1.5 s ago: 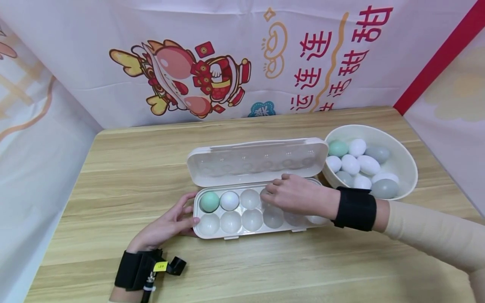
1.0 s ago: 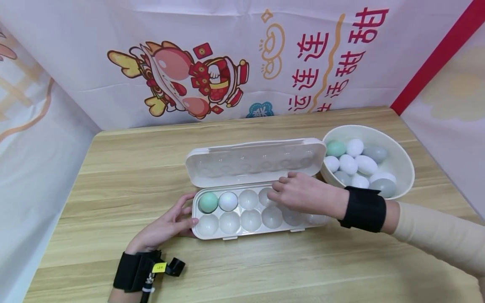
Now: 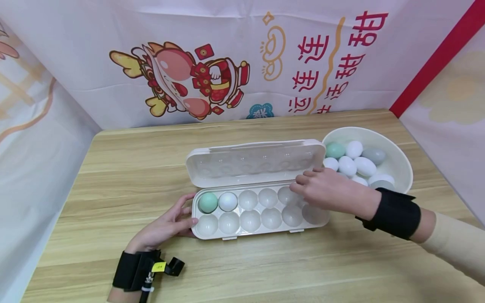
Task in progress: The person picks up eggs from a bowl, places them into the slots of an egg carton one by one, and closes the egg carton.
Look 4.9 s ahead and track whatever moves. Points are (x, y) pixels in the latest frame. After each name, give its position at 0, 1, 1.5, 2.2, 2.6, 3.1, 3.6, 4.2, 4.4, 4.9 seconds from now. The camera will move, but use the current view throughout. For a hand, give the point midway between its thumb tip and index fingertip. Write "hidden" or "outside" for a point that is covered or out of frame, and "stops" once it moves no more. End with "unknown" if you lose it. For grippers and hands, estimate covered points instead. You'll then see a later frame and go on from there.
grey egg: (381, 185) (381, 185) (381, 185) (381, 185) (381, 185) (375, 189) (377, 188) (377, 186) (375, 182) (366, 177)
right hand: (297, 193) (321, 183) (331, 177) (359, 179) (364, 186) (365, 192) (366, 192) (368, 187) (365, 184) (356, 181)

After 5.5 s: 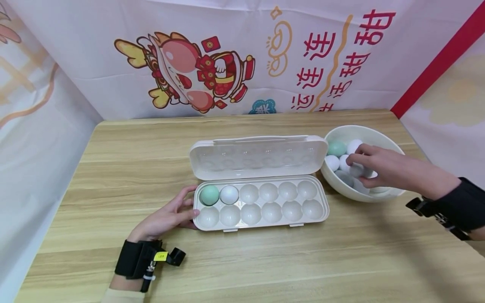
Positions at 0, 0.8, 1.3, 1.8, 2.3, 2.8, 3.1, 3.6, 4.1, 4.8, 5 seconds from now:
grey egg: (361, 170) (337, 173) (320, 178) (299, 179) (287, 180) (277, 181) (271, 182) (257, 187) (251, 191) stops
right hand: (348, 175) (327, 177) (310, 183) (291, 184) (281, 184) (272, 185) (267, 185) (252, 188) (247, 195) stops

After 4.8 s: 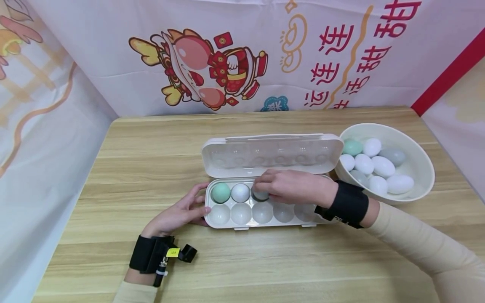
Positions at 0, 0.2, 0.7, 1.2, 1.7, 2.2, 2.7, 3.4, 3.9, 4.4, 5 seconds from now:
right hand: (258, 195) (257, 194) (255, 194) (258, 193) (266, 192) (279, 183) (291, 176) (312, 166) (318, 165) (331, 162) (346, 157)

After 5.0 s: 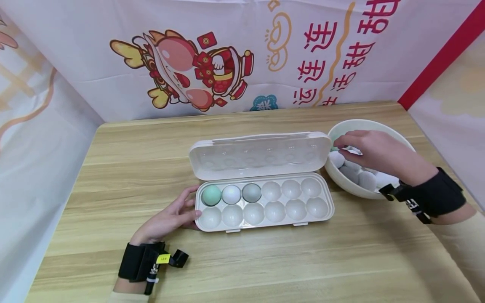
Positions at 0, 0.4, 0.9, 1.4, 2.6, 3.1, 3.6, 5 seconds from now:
white egg: (336, 159) (336, 159) (336, 159) (336, 158) (336, 157) (339, 158) (340, 159) (309, 173)
right hand: (334, 154) (333, 149) (327, 159) (326, 161) (330, 163) (335, 163) (335, 164) (305, 177)

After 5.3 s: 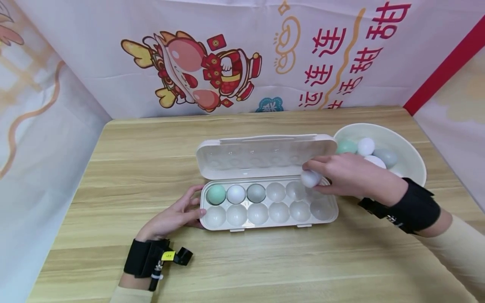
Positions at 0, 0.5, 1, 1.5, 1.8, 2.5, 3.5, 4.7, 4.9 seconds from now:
white egg: (311, 178) (300, 180) (293, 182) (285, 186) (282, 187) (277, 191) stops
right hand: (305, 181) (294, 184) (287, 185) (281, 188) (278, 189) (274, 192) (273, 194) (278, 192) (281, 191)

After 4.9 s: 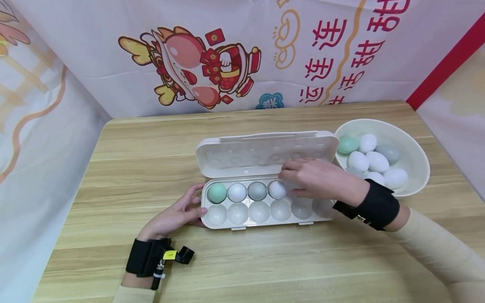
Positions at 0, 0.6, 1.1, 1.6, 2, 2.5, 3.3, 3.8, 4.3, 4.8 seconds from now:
right hand: (281, 188) (290, 186) (303, 184) (316, 180) (327, 177) (339, 170) (341, 166) (339, 161) (338, 158) (339, 155)

